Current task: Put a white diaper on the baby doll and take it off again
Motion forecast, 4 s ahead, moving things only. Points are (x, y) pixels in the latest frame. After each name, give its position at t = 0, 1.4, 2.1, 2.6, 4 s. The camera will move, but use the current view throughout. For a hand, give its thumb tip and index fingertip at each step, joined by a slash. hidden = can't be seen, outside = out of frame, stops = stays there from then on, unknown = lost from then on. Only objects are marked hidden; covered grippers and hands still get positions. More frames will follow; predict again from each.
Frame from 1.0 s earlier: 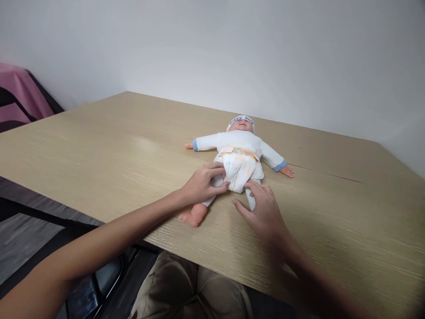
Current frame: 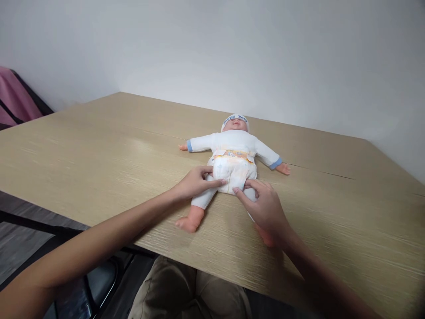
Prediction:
baby doll in white outfit: (234, 156) (234, 156) (234, 156) (234, 156) outside
left hand: (227, 182)/(222, 180) (256, 172)/(252, 153) (252, 170)/(252, 153) (221, 143)/(217, 134) outside
right hand: (237, 186)/(239, 189) (261, 153)/(266, 164) (250, 163)/(247, 158) (273, 158)/(270, 145) outside

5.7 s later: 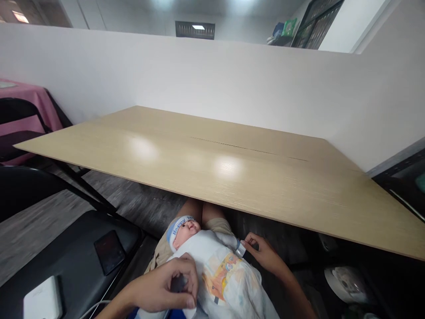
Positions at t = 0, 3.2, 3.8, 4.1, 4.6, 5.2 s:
baby doll in white outfit: (214, 273) (207, 276) (201, 275) (200, 287) (218, 295) (227, 211)
white diaper with orange print: (236, 286) (217, 212) (217, 212) (217, 212) hidden hidden
left hand: (196, 309)/(193, 299) outside/(255, 297) (237, 315)/(255, 309) (154, 278)/(155, 264) unknown

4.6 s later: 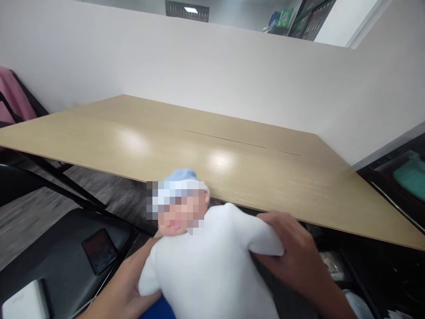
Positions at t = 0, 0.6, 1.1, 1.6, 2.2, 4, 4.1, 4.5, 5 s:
baby doll in white outfit: (216, 292) (223, 199) (224, 161) (226, 137) (225, 132) stops
white diaper with orange print: hidden hidden hidden hidden hidden (227, 234) (225, 225) (214, 214) (214, 217)
right hand: (253, 236)/(253, 227) (257, 195)/(258, 188) (249, 162)/(250, 160) (245, 141)/(248, 140) (248, 141)/(252, 134) unknown

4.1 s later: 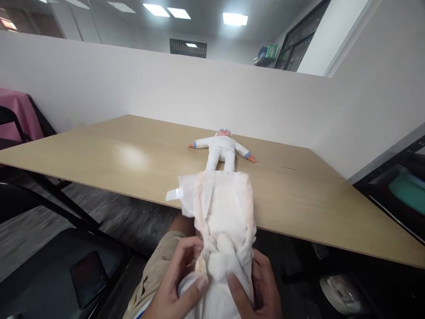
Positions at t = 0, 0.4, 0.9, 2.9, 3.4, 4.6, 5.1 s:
baby doll in white outfit: (222, 149) (222, 149) (222, 149) (219, 137) (218, 136) (221, 146) (220, 151)
white diaper with orange print: (222, 244) (212, 232) (212, 235) (217, 181) hidden (218, 170) (218, 170)
left hand: (204, 275)/(202, 247) (205, 238)/(199, 222) (200, 244)/(198, 225) (229, 141)/(236, 136) (229, 140)/(236, 135) (198, 173)/(211, 169) (196, 171)/(210, 173)
right hand: (229, 260)/(235, 242) (220, 239)/(222, 229) (206, 205)/(207, 190) (212, 160)/(211, 153) unknown

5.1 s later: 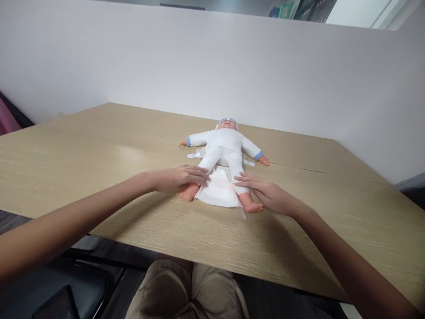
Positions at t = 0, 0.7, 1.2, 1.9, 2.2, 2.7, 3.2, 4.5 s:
white diaper with orange print: (220, 184) (222, 171) (226, 154) (222, 170) (223, 173) stops
left hand: (189, 185)/(209, 188) (209, 163)/(206, 167) (221, 132)/(216, 139) (210, 143)/(206, 141) (238, 153)/(236, 153) (246, 176)/(242, 161) (244, 178)/(243, 158) (196, 170)/(187, 171)
right hand: (250, 189)/(234, 183) (242, 173)/(238, 178) (238, 136)/(235, 143) (247, 160)/(250, 162) (251, 178)/(256, 181) (255, 174)/(260, 184) (236, 152)/(242, 162) (210, 158)/(209, 157)

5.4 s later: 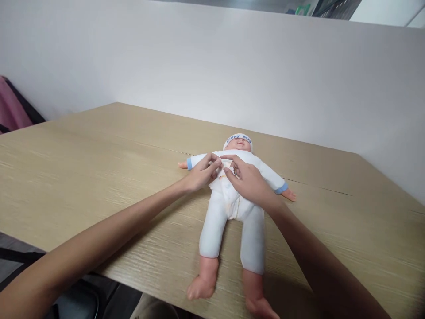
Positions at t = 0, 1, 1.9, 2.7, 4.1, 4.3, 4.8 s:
left hand: (224, 158)/(220, 165) (230, 207)/(228, 206) (230, 208)/(215, 209) (227, 207)/(217, 199) (230, 206)/(224, 202) (230, 201)/(230, 200) (225, 194)/(222, 195)
right hand: (226, 167)/(220, 158) (245, 200)/(236, 199) (239, 216)/(238, 214) (240, 213)/(249, 205) (240, 209)/(244, 216) (241, 209)/(242, 210) (244, 208)/(245, 209)

